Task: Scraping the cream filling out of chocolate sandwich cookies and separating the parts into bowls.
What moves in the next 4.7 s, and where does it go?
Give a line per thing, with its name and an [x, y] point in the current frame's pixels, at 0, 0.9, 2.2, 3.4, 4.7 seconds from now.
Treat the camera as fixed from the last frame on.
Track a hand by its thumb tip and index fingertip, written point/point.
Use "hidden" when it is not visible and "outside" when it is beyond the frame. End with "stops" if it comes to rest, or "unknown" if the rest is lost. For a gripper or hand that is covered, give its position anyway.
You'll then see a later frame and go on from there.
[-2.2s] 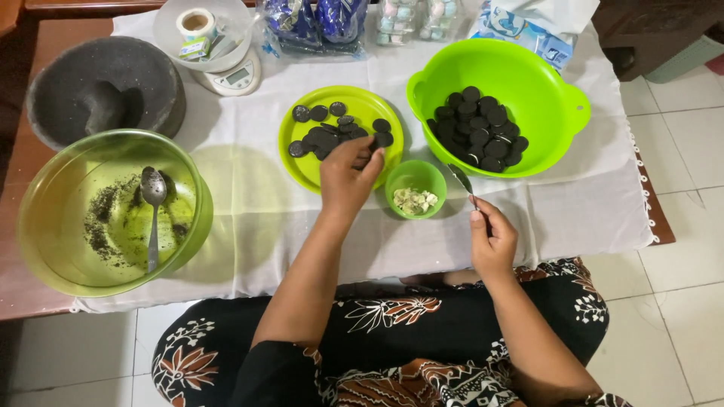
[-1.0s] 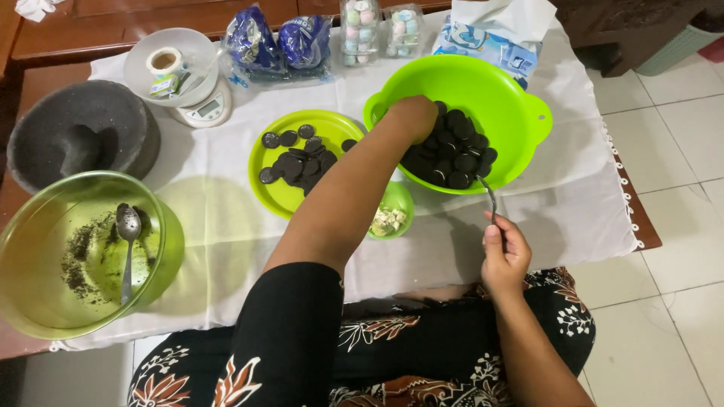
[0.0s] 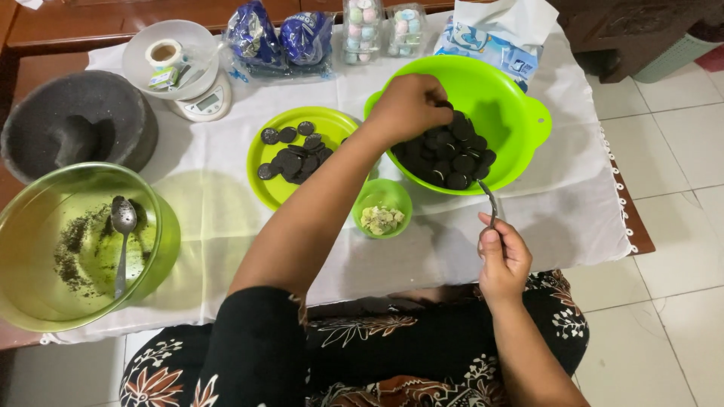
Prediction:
metal spoon: [492, 203] [373, 184] [408, 170] [477, 190] [382, 204]
chocolate sandwich cookie (cream-side half): [443, 107] [366, 189] [369, 196] hidden [356, 176]
dark cookie half: hidden hidden [381, 187] [307, 164] hidden
left hand: [445, 117]/[442, 105] [368, 192]/[367, 176] [366, 198]/[370, 179] [322, 158]/[307, 142] [359, 192]/[345, 163]
right hand: [488, 234]/[486, 219] [368, 201]/[368, 186] [395, 187]/[390, 184] [459, 214]/[464, 192] [402, 230]/[388, 220]

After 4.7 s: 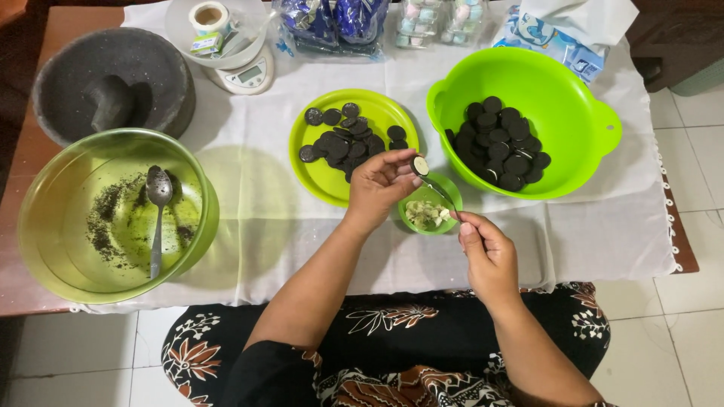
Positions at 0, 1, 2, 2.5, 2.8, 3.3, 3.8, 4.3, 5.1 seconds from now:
metal spoon: [446, 198] [477, 199] [471, 232] [499, 221] [493, 206] [475, 208] [478, 208] [483, 206] [486, 208]
chocolate sandwich cookie (cream-side half): [420, 166] [429, 180] [438, 197] [439, 190] [417, 166] [342, 145] hidden hidden hidden
left hand: [421, 183]/[410, 151] [428, 194]/[422, 161] [440, 213]/[441, 187] [435, 202]/[438, 183] [411, 167]/[416, 159] [353, 142]/[344, 130] [379, 151]/[372, 131] [483, 116]/[487, 120] [489, 129]/[482, 92]
right hand: [464, 227]/[450, 215] [488, 217]/[471, 212] [488, 247]/[473, 237] [515, 241]/[502, 228] [503, 229]/[493, 216] [482, 225]/[474, 215] [484, 226]/[475, 216] [490, 229]/[480, 221] [488, 229]/[480, 220]

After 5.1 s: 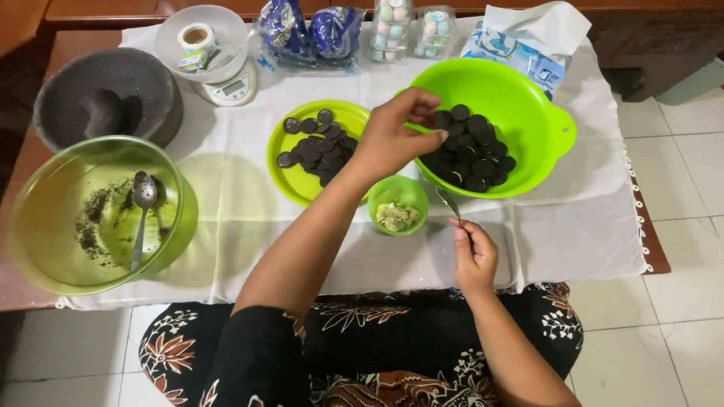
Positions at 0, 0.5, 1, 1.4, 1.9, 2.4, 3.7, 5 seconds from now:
metal spoon: [456, 213] [406, 179] [395, 184] [427, 172] [456, 174] [438, 172] [406, 196] [409, 199]
chocolate sandwich cookie (cream-side half): [441, 121] [381, 175] [382, 184] [396, 178] [418, 182] [408, 191] [382, 169] [389, 173]
dark cookie half: hidden hidden hidden [385, 184] [332, 155] hidden hidden hidden
left hand: [444, 137]/[436, 102] [379, 185]/[376, 160] [386, 194]/[378, 175] [387, 195]/[384, 170] [344, 152]/[334, 135] [394, 212]/[396, 173] [386, 185]/[375, 156] [392, 190]/[383, 161]
right hand: [459, 233]/[451, 225] [401, 206]/[398, 190] [388, 195]/[388, 186] [409, 187]/[407, 180] [433, 185]/[433, 179] [421, 192]/[420, 194] [417, 222]/[406, 216] [415, 220]/[406, 213]

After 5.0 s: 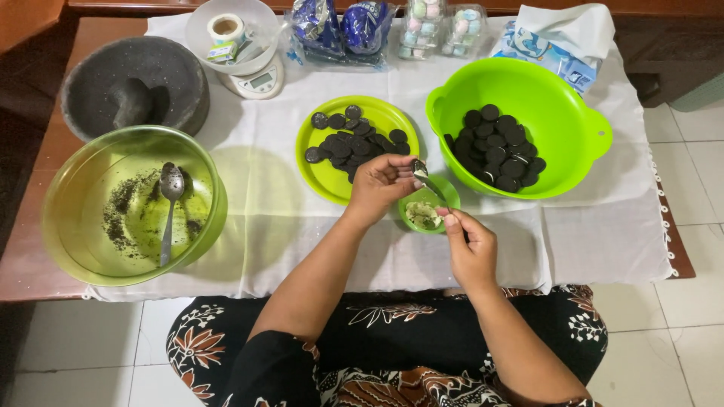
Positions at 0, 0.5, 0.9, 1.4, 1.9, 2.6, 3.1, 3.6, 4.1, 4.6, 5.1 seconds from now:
metal spoon: [441, 197] [445, 188] [453, 189] [452, 182] [458, 185] [461, 180] [469, 192] [477, 201] [487, 205] [490, 202] [497, 202]
chocolate sandwich cookie (cream-side half): [420, 170] [420, 171] [422, 172] [427, 186] [427, 190] [427, 195] [412, 165] [356, 122] hidden hidden hidden
left hand: [423, 187]/[414, 158] [421, 188]/[414, 158] [421, 189]/[415, 161] [429, 201]/[426, 173] [429, 205]/[426, 178] [424, 208]/[432, 162] [415, 178]/[410, 145] [360, 137]/[359, 106] [465, 124]/[465, 130] [468, 118]/[471, 126] [446, 128]/[450, 118]
right hand: [447, 218]/[438, 211] [453, 214]/[442, 207] [458, 214]/[448, 205] [457, 206]/[450, 198] [464, 203]/[457, 195] [464, 204]/[456, 195] [470, 210]/[464, 200] [477, 221]/[469, 211] [486, 227]/[476, 220] [488, 226]/[477, 219] [493, 225]/[480, 216]

